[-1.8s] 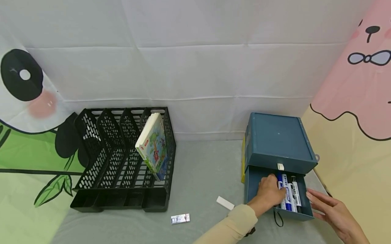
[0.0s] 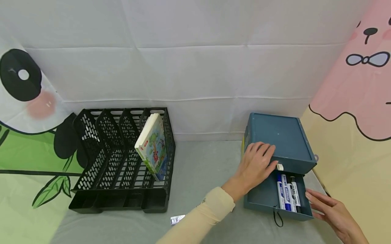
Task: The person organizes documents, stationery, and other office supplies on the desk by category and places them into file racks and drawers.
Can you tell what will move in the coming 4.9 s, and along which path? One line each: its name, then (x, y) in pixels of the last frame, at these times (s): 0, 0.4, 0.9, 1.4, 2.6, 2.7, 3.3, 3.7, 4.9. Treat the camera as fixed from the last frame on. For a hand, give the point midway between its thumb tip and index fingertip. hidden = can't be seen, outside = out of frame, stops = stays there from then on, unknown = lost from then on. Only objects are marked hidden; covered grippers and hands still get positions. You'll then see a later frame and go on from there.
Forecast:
blue drawer: (278, 195) (278, 195) (278, 195) (277, 195) (277, 194) (277, 193) (277, 187) (276, 184) (274, 176)
right hand: (298, 190) (298, 191) (307, 196) (304, 212) (269, 213) (269, 211) (270, 201) (268, 195) (266, 176)

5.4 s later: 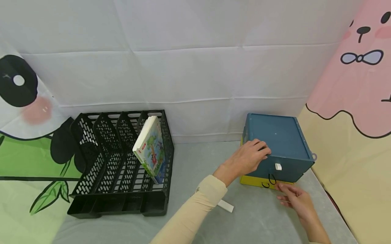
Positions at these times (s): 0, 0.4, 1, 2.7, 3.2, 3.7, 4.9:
yellow drawer: (266, 183) (266, 183) (268, 185) (270, 200) stops
right hand: (270, 184) (261, 185) (260, 190) unknown

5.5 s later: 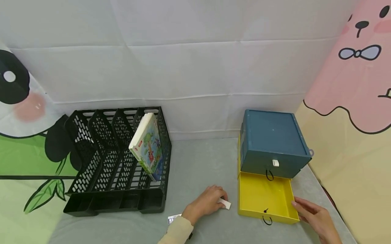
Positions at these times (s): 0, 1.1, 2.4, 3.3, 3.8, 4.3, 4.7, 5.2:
white eraser: (224, 203) (240, 191) (278, 200) hidden hidden (285, 209) stops
left hand: (221, 204) (238, 186) (272, 195) unknown

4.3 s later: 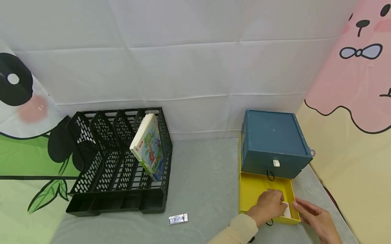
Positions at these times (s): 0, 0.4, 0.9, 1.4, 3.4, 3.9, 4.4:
left hand: (279, 204) (274, 203) (261, 204) (245, 211) unknown

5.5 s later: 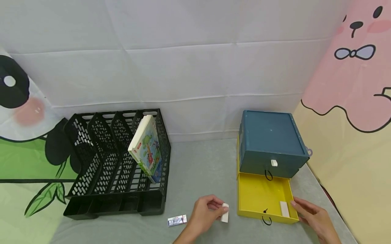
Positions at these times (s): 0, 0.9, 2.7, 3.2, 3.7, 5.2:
white eraser: (225, 213) (256, 194) hidden hidden (278, 210) (278, 210)
left hand: (221, 207) (250, 189) unknown

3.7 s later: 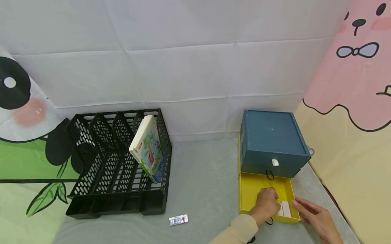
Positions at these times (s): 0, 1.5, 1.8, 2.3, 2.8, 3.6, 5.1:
eraser in printed sleeve: (178, 220) (178, 220) (178, 220) (178, 220) (181, 217) (181, 220) (217, 202)
left hand: (272, 201) (232, 195) (220, 199) (201, 206) (184, 214) (180, 220) (213, 196)

